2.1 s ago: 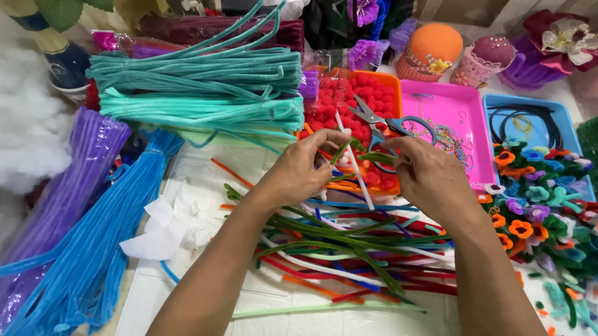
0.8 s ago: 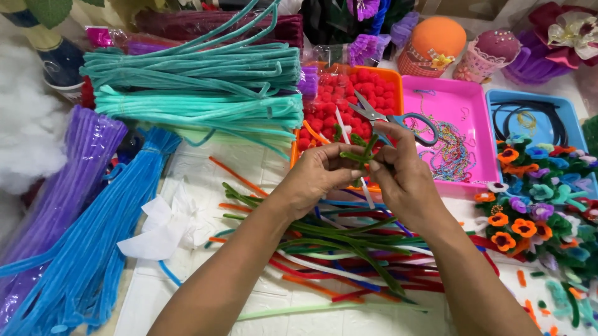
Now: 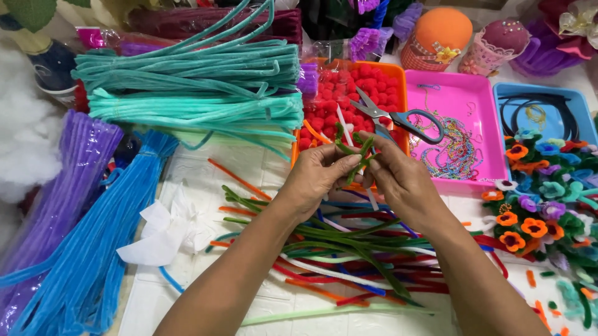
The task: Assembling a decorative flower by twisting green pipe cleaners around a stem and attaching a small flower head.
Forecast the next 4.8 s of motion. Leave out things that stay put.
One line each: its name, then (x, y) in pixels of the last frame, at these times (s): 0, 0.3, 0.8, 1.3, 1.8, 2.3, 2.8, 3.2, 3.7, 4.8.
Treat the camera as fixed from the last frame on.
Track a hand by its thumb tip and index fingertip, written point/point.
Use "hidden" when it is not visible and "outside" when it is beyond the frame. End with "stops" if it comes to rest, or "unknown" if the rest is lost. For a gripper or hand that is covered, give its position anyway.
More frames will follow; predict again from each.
short green pipe cleaner: (351, 153) (357, 150) (357, 149) (358, 158) (358, 155) (357, 155) (350, 152) (352, 150) (352, 147) (366, 171)
short green pipe cleaner: (362, 157) (363, 157) (363, 155) (364, 162) (363, 157) (363, 164) (357, 171) (356, 171) (353, 171) hidden
left hand: (357, 158)/(360, 153) (363, 158)/(365, 154) (368, 159)/(369, 163) (363, 163)/(368, 159) (357, 159)/(364, 152) (359, 159)/(365, 163) (353, 158)/(367, 162) (361, 162)/(370, 148) (350, 147)/(355, 145) (361, 184)/(360, 185)
right hand: (374, 162)/(360, 135) (372, 165)/(360, 138) (371, 163)/(358, 138) (381, 167)/(361, 136) (384, 162)/(369, 143) (382, 163)/(363, 150) (382, 157)/(357, 157) (384, 152)/(361, 151) (370, 168)/(369, 151) (369, 169)/(368, 162)

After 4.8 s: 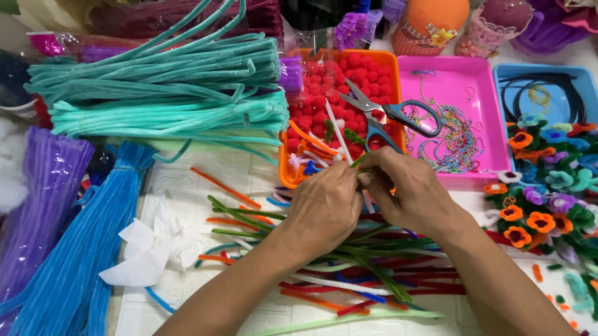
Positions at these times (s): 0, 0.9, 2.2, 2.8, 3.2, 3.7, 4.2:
short green pipe cleaner: (360, 175) (375, 185) (370, 163) (366, 158) (361, 159) (367, 170) (357, 184)
left hand: (355, 189)/(355, 190) (384, 186)/(390, 196) (374, 173)/(377, 173) (355, 160)/(359, 161) (345, 167)/(354, 151) (351, 179)/(350, 143) (356, 187)/(361, 142)
right hand: (363, 173)/(361, 167) (388, 157)/(376, 168) (375, 160)/(366, 161) (366, 165)/(365, 166) (366, 173)/(350, 169) (360, 181)/(358, 180) (362, 179)/(369, 184)

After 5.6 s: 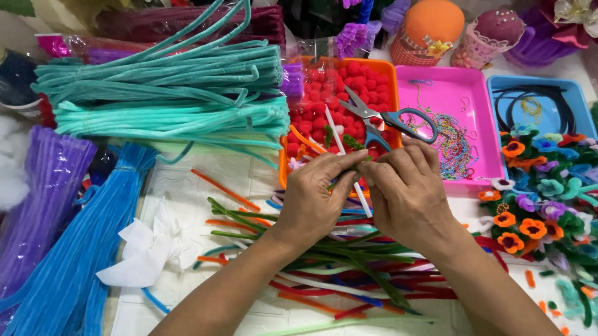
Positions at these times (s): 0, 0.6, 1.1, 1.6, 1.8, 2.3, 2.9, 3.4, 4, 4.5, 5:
short green pipe cleaner: (360, 164) (364, 182) (363, 172) (363, 173) (361, 178) (359, 176) (355, 171) (354, 175) (354, 181) (354, 175) (360, 178)
left hand: (356, 173)/(365, 150) (359, 179)/(364, 175) (357, 167)/(361, 165) (357, 170)/(361, 161) (363, 182)/(367, 165) (355, 170)/(355, 165) (352, 163)/(351, 168) (357, 160)/(360, 161) (365, 165)/(370, 162) (357, 159)/(360, 156) (357, 167)/(362, 162)
right hand: (371, 171)/(364, 169) (373, 170)/(372, 176) (369, 170)/(370, 173) (367, 169)/(365, 189) (364, 173)/(365, 194) (368, 171)/(368, 194) (358, 176)/(357, 198) (354, 172)/(344, 189) (357, 180)/(337, 171) (362, 172)/(347, 190) (365, 177)/(349, 183)

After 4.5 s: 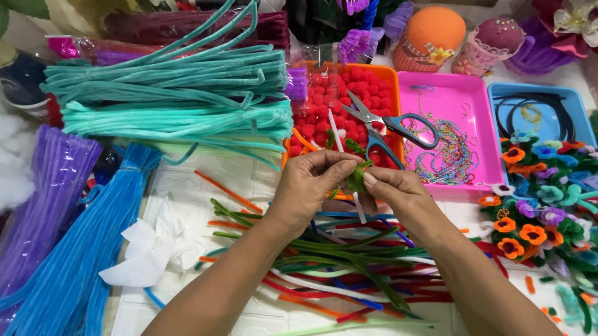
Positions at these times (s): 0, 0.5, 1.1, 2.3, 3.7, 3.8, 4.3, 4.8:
short green pipe cleaner: (357, 178) (362, 181) (357, 171) (358, 166) (353, 171) (356, 172) (358, 167) (361, 166)
left hand: (360, 163)/(363, 159) (360, 170)/(364, 165) (358, 166)/(357, 163) (354, 162)/(355, 163) (355, 160)/(356, 169) (357, 160)/(357, 171) (363, 172)/(363, 176) (363, 167)/(363, 161)
right hand: (365, 175)/(350, 193) (367, 180)/(351, 187) (371, 170)/(355, 178) (384, 169)/(378, 162) (362, 183)/(368, 168) (358, 186)/(367, 172) (374, 179)/(372, 186) (369, 175)/(353, 185)

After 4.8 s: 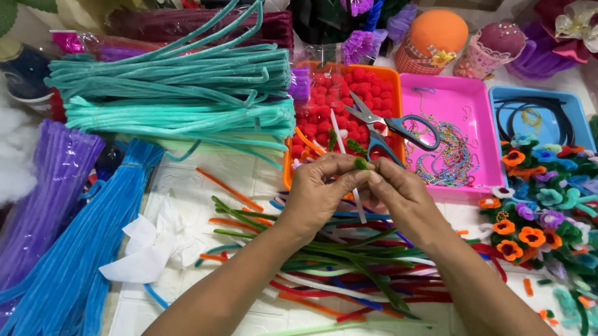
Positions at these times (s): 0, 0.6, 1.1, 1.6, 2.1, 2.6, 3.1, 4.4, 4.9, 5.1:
short green pipe cleaner: (363, 165) (371, 203) (381, 235) (372, 260) (380, 198) (353, 143) stops
short green pipe cleaner: hidden (353, 173) (353, 173) (353, 173) (353, 173) (349, 174) (372, 145) (362, 155) (346, 161) (346, 161)
short green pipe cleaner: hidden hidden hidden hidden hidden hidden (341, 173) (348, 155) (341, 152) (338, 148)
left hand: (365, 166)/(365, 161) (366, 210)/(372, 207) (378, 243)/(373, 237) (373, 273)/(364, 266) (359, 226)/(352, 203) (337, 197)/(327, 187) (322, 173)/(319, 175) (355, 161)/(360, 161) (351, 154)/(359, 164) (348, 152)/(361, 160)
right hand: (371, 175)/(355, 184) (382, 205)/(393, 211) (382, 240)/(388, 245) (380, 266)/(395, 276) (390, 200)/(391, 216) (370, 170)/(361, 163) (376, 163)/(378, 162) (372, 167)/(360, 157) (382, 164)/(354, 161) (376, 164)/(349, 162)

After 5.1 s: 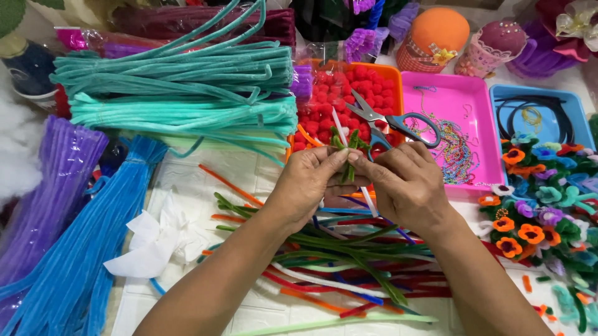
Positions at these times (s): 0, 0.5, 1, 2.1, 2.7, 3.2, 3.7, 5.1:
short green pipe cleaner: (349, 161) (355, 150) (352, 153) hidden (375, 175) (375, 179) (371, 172) (348, 169)
left hand: (351, 152)/(363, 159) (351, 158)/(360, 142) (347, 155)/(355, 146) (346, 182)/(346, 193) (372, 176)/(380, 185) (375, 176)/(381, 185) (373, 178)/(374, 176) (350, 173)/(345, 151)
right hand: (379, 164)/(352, 162) (387, 156)/(369, 137) (376, 162)/(374, 162) (356, 176)/(352, 179) (383, 152)/(373, 158) (384, 155)/(372, 160) (385, 153)/(375, 162) (360, 174)/(349, 166)

